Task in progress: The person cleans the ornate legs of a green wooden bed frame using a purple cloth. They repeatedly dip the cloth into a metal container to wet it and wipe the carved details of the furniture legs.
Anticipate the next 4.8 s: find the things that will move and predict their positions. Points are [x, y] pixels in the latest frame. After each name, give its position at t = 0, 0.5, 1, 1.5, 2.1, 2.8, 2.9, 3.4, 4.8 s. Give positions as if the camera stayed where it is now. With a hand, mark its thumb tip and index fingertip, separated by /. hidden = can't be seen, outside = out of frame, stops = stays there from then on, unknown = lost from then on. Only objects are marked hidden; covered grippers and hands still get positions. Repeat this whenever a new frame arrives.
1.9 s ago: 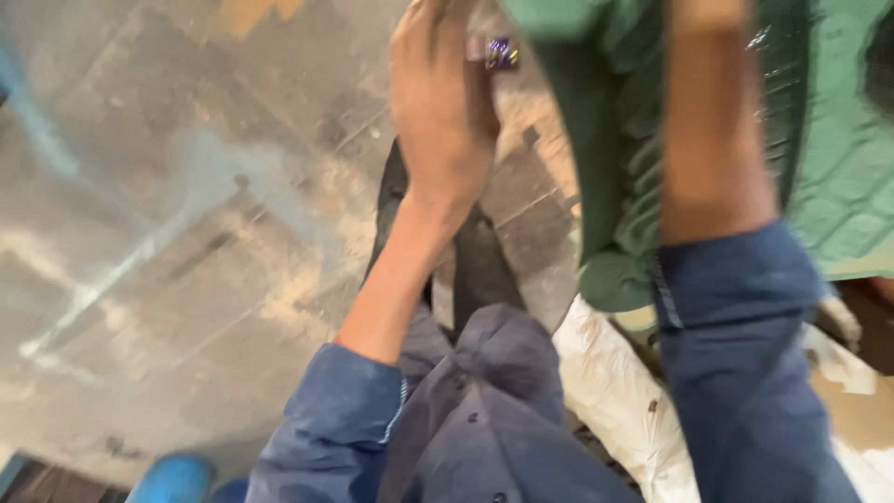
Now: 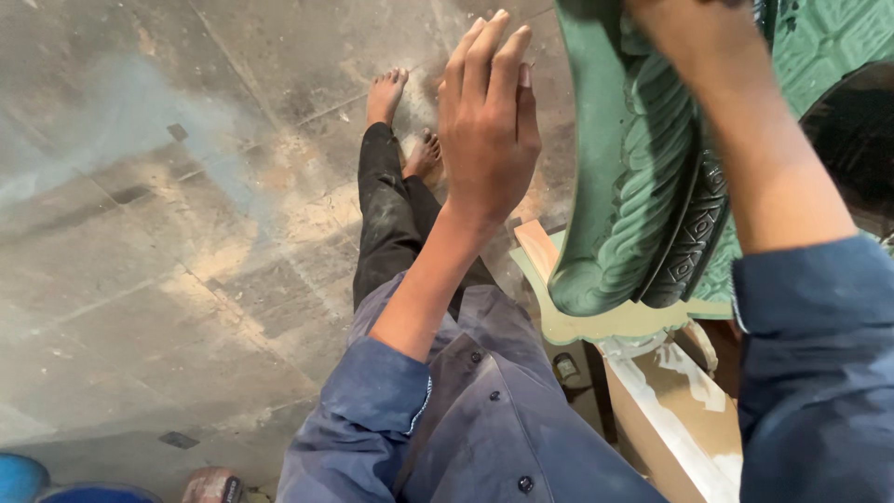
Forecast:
left hand: [519, 71]/[522, 32] [521, 69]/[524, 29] [521, 69]/[525, 27] [523, 65]/[526, 22] [526, 70]/[528, 34] [525, 61]/[526, 23] [527, 62]/[532, 23] [543, 71]/[552, 32] [541, 82]/[548, 38]
right hand: [674, 9]/[671, 8] [665, 9]/outside [665, 1]/outside [652, 15]/outside outside outside [684, 24]/outside [663, 33]/[677, 23] [647, 105]/[640, 44]

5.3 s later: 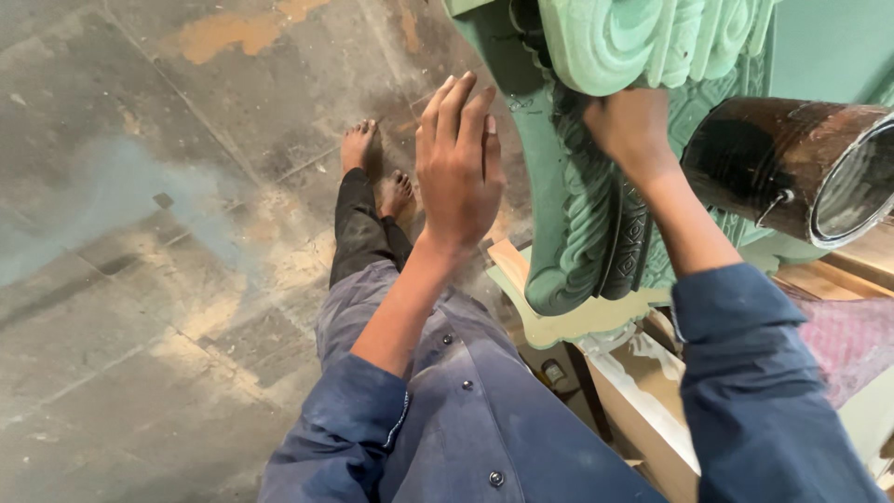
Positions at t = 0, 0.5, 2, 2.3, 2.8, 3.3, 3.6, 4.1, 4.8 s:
purple cloth: hidden hidden hidden [544, 89] [595, 224] [591, 234] [580, 243] [595, 219] [838, 238]
left hand: [487, 120]/[488, 86] [484, 119]/[485, 89] [469, 141]/[467, 111] [482, 157]/[489, 123] [531, 179]/[556, 152] [597, 214]/[614, 199] [596, 219]/[615, 204] [613, 208]/[633, 196] [666, 226]/[681, 207]
right hand: [595, 97]/[585, 65] [586, 59]/[577, 28] unknown

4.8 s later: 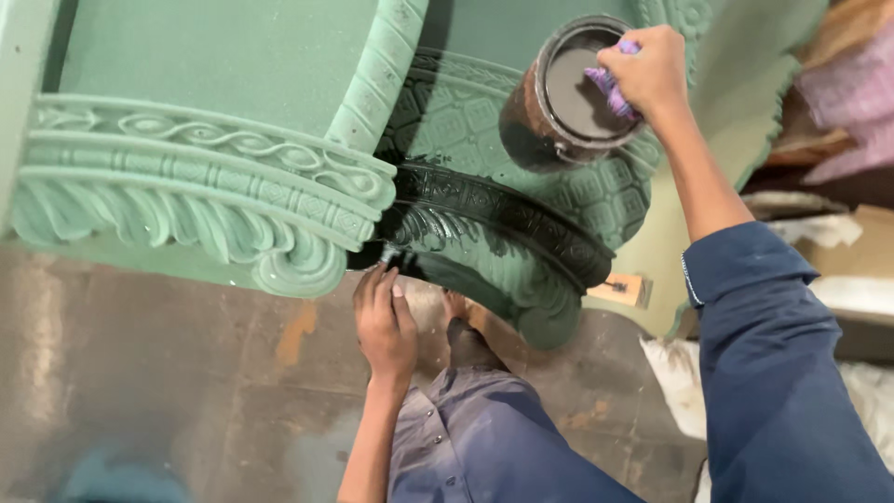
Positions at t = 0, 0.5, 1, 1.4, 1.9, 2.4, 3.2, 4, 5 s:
purple cloth: [615, 81] [600, 72] [579, 79] [592, 87] [571, 95] [571, 92] [595, 57] [609, 85] [628, 55]
left hand: [396, 288]/[394, 268] [418, 283]/[412, 265] [424, 283]/[418, 265] [425, 286]/[418, 268] [445, 275]/[438, 257] [447, 269]/[441, 251] [605, 60]/[579, 40] [617, 69]/[588, 57] [603, 75]/[602, 85]
right hand: [604, 48]/[617, 55] [590, 51]/[598, 58] [584, 91]/[576, 70] [587, 82]/[579, 63] [579, 79]/[577, 72] [580, 91]/[566, 79] [647, 51]/[636, 39] [628, 81]/[616, 86] [636, 65]/[644, 42]

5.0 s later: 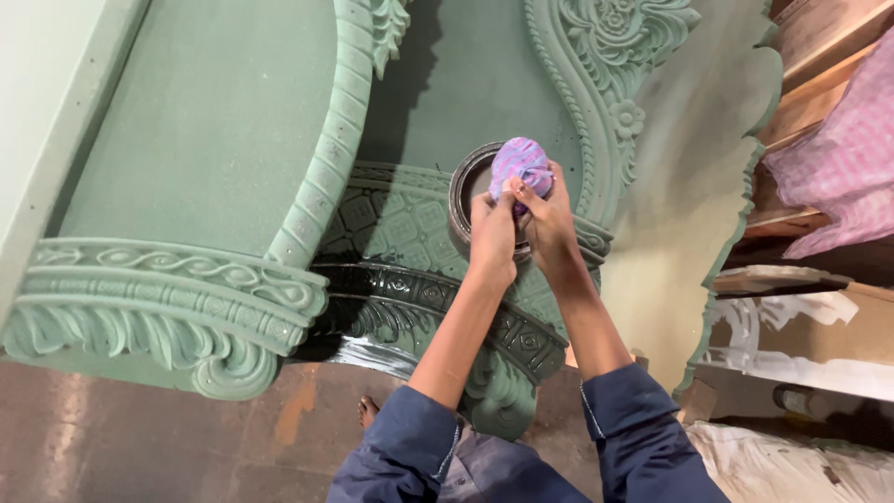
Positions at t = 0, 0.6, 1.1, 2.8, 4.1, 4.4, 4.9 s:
purple cloth: [521, 169] [492, 184] [516, 181] [483, 330] [438, 354] [412, 345] [370, 363]
left hand: [503, 186]/[509, 191] [453, 184]/[475, 190] [353, 286]/[385, 278] outside outside outside outside
right hand: [522, 181]/[532, 159] [501, 196]/[502, 180] [506, 185]/[496, 170] [488, 333]/[485, 310] [433, 365]/[432, 334] [416, 377]/[395, 358] [381, 378]/[363, 359]

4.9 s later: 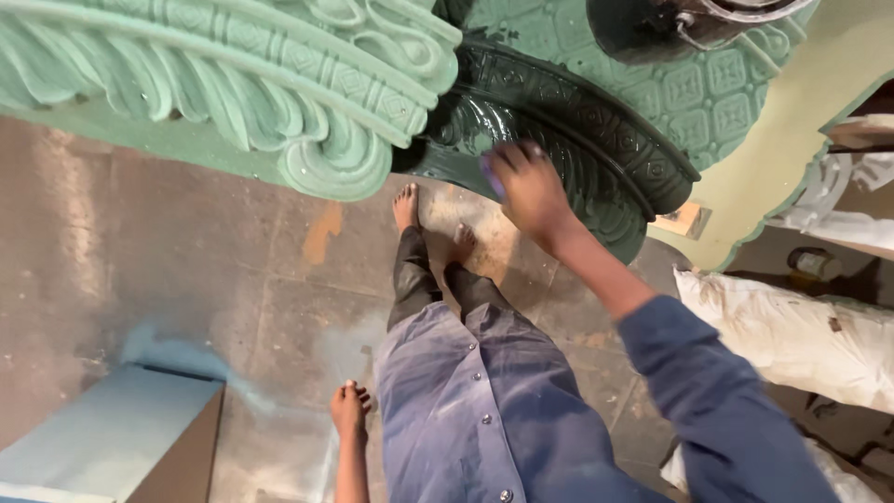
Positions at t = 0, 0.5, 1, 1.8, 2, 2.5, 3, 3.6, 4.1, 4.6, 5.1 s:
purple cloth: [496, 170] [526, 144] [619, 224] [636, 263] [627, 285] [605, 282] [642, 282] [614, 226] [604, 215] [603, 164] [493, 127]
left hand: [349, 377]/[358, 379] [343, 365]/[352, 370] [340, 349]/[348, 353] [344, 349]/[350, 353] [342, 351]/[347, 355] [345, 347]/[350, 351] [345, 347]/[349, 352] [346, 348]/[352, 353] [343, 342]/[350, 347] [345, 346]/[352, 350] [337, 343]/[344, 348]
right hand: [508, 189]/[489, 164] [524, 153]/[516, 133] [621, 246]/[618, 207] [624, 281]/[630, 249] [624, 286]/[629, 262] [593, 299]/[594, 272] [639, 289]/[644, 261] [608, 243]/[611, 216] [582, 231]/[579, 207] [592, 186]/[584, 156] [486, 168]/[474, 137]

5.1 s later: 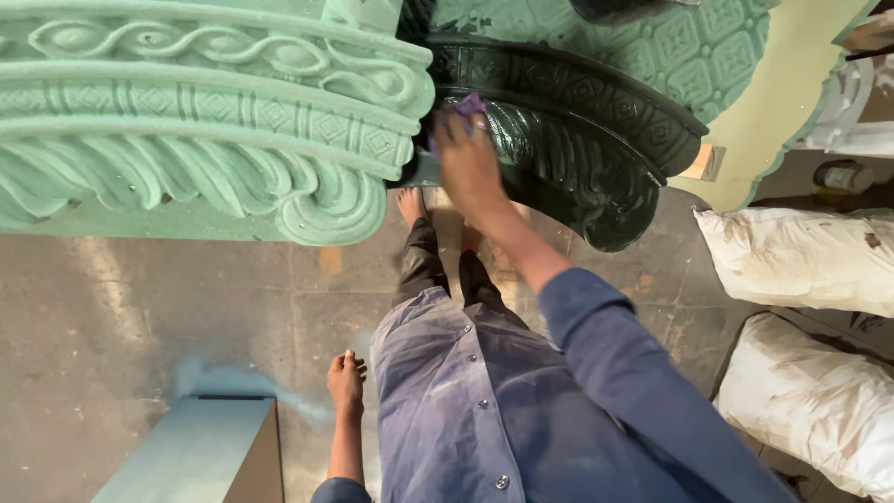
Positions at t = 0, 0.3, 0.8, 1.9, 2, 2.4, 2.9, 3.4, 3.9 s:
purple cloth: [461, 117] [483, 134] [485, 158] [370, 172] [399, 161] [457, 165] [410, 199] [401, 212] [393, 225]
left hand: [349, 347]/[357, 351] [350, 346]/[358, 350] [352, 353]/[360, 356] [330, 413]/[341, 416] [329, 414]/[340, 418] [283, 412]/[293, 414] [290, 411]/[299, 413] [279, 418]/[284, 419] [274, 404]/[277, 404]
right hand: [461, 159]/[444, 130] [489, 165]/[473, 133] [486, 185]/[471, 156] [369, 202]/[354, 174] [401, 196]/[396, 171] [440, 180]/[448, 162] [409, 183]/[409, 169] [414, 193]/[415, 184] [387, 209]/[387, 191]

